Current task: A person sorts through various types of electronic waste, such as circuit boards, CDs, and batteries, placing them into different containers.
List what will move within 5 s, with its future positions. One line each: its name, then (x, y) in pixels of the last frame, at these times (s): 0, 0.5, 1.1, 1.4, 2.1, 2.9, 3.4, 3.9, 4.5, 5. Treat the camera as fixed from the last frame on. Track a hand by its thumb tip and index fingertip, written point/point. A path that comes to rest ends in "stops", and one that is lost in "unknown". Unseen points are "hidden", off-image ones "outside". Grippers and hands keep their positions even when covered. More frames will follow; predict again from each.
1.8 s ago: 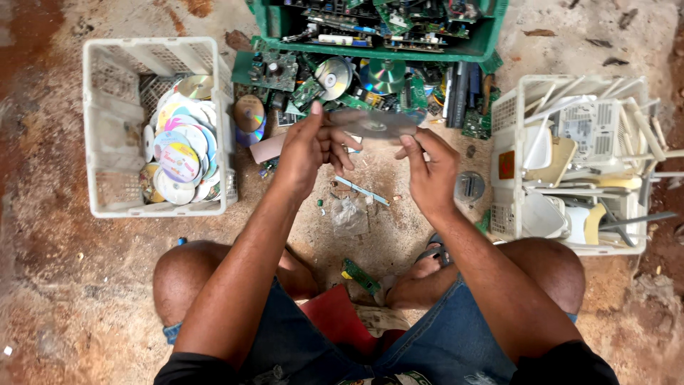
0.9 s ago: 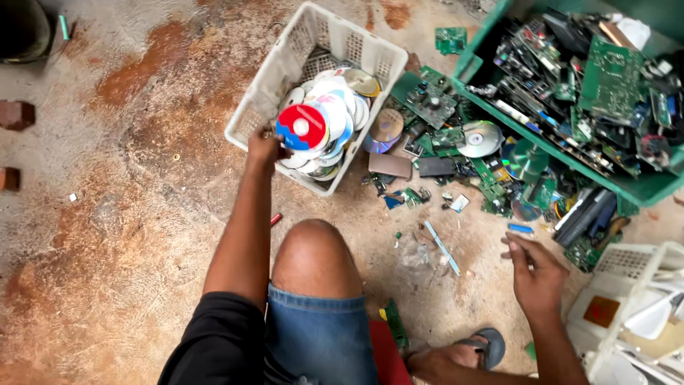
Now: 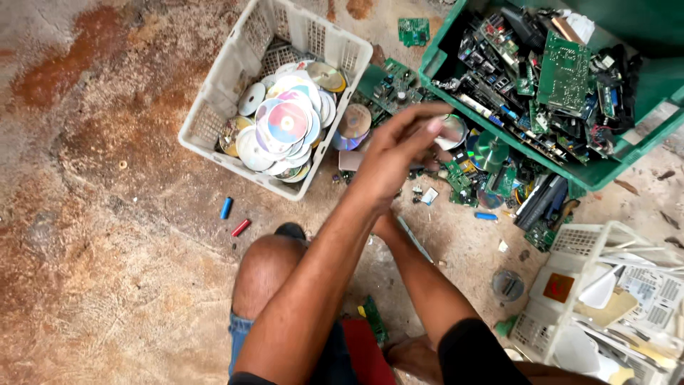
pink power bank: (349, 160) (377, 183) (415, 214) (520, 251) (529, 245) (546, 239) (543, 218) (542, 226) (555, 243) (530, 242)
left hand: (436, 116)/(447, 96) (376, 70)/(391, 77) (435, 108)/(435, 115) (482, 244)/(479, 240) (481, 245)/(481, 245) (510, 219)/(499, 213) (527, 224)/(520, 149) (538, 233)/(543, 163) (550, 257)/(571, 217) (504, 219)/(520, 208)
right hand: (367, 208)/(369, 193) (353, 177)/(352, 159) (428, 220)/(434, 197) (524, 249)/(549, 222) (540, 242)/(568, 221) (546, 251)/(576, 239) (535, 266)/(542, 252) (513, 260)/(553, 234) (509, 269)/(529, 277) (525, 270)/(549, 269)

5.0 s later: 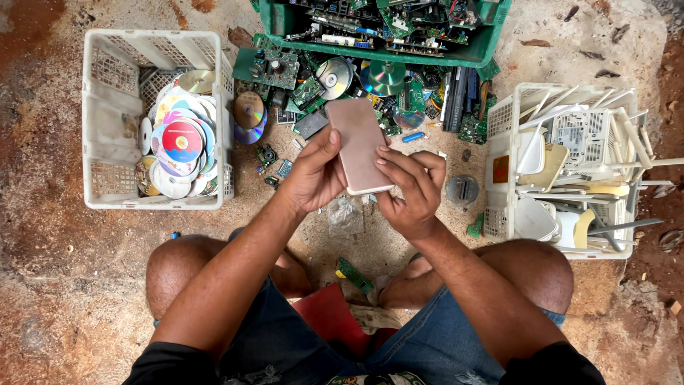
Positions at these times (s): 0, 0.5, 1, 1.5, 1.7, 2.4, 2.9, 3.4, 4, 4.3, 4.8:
pink power bank: (359, 145) (367, 148) (372, 146) (376, 155) (373, 140) (403, 85) outside stops
blue keypad circuit board: (306, 183) (306, 183) (306, 183) (306, 183) (306, 183) (306, 183) (306, 183) (306, 183) (307, 194) (338, 140) (383, 149)
left hand: (338, 136)/(358, 119) (340, 133)/(362, 124) (355, 146)/(366, 117) (362, 163)/(376, 145) (359, 157)/(370, 135) (365, 156)/(352, 137) (352, 147)/(346, 130) (298, 105)/(304, 105) (272, 78)/(278, 76) (325, 121)/(317, 102) (365, 149)/(379, 133)
right hand: (366, 173)/(375, 161) (376, 170)/(376, 159) (380, 163)/(374, 169) (374, 164)/(365, 167) (367, 169)/(364, 168) (402, 98)/(407, 94) (420, 8)/outside (324, 188)/(319, 179) (309, 194)/(305, 192) (343, 155)/(344, 139) (391, 164)/(408, 141)

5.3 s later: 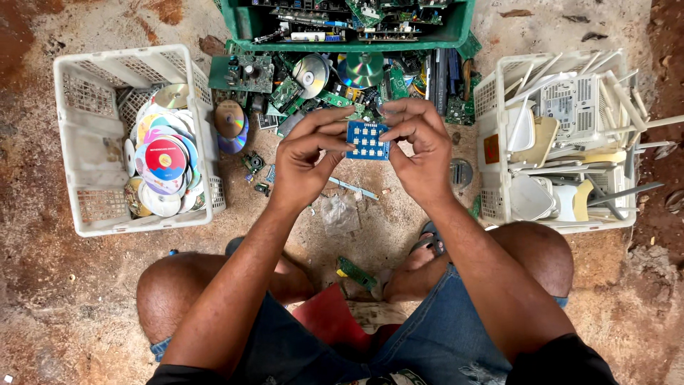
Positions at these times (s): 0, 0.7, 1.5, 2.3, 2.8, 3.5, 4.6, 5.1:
blue keypad circuit board: (368, 140) (362, 135) (389, 121) hidden hidden hidden hidden hidden
small dark blue circuit board with connector: (271, 173) (271, 173) hidden hidden hidden (341, 141) (351, 137) (350, 138)
left hand: (349, 146)/(354, 148) (344, 142)/(346, 141) (320, 146)/(314, 135) (264, 107)/(262, 105) (212, 82)/(215, 79) (313, 121)/(304, 102) (339, 134)/(340, 127) (329, 138)/(342, 146)
right hand: (389, 137)/(383, 138) (374, 140)/(376, 132) (391, 124)/(396, 124) (329, 135)/(328, 131) (280, 193)/(275, 179) (347, 146)/(349, 128) (371, 139)/(368, 128) (365, 143)/(365, 150)

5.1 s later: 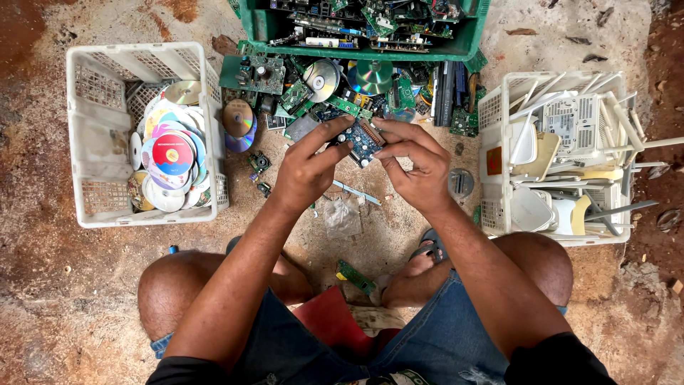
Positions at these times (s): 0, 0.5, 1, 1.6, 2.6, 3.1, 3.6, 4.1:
small dark blue circuit board with connector: (361, 141) (366, 138) (363, 141) (354, 137) (363, 133) outside hidden hidden
small green board with black spindle motor: (259, 161) (259, 161) (259, 161) (259, 161) (259, 161) (269, 163) (279, 165) (290, 166)
left hand: (342, 140)/(354, 149) (353, 149)/(358, 134) (351, 146)/(365, 123) (334, 147)/(349, 118) (322, 123)/(315, 115) (238, 92)/(246, 95) (181, 76)/(197, 75) (186, 75)/(200, 74)
right hand: (377, 147)/(376, 153) (381, 140)/(382, 129) (359, 166)/(356, 156) (357, 167)/(350, 166) (366, 128)/(372, 119) outside (263, 170)/(260, 162) (297, 180)/(291, 148)

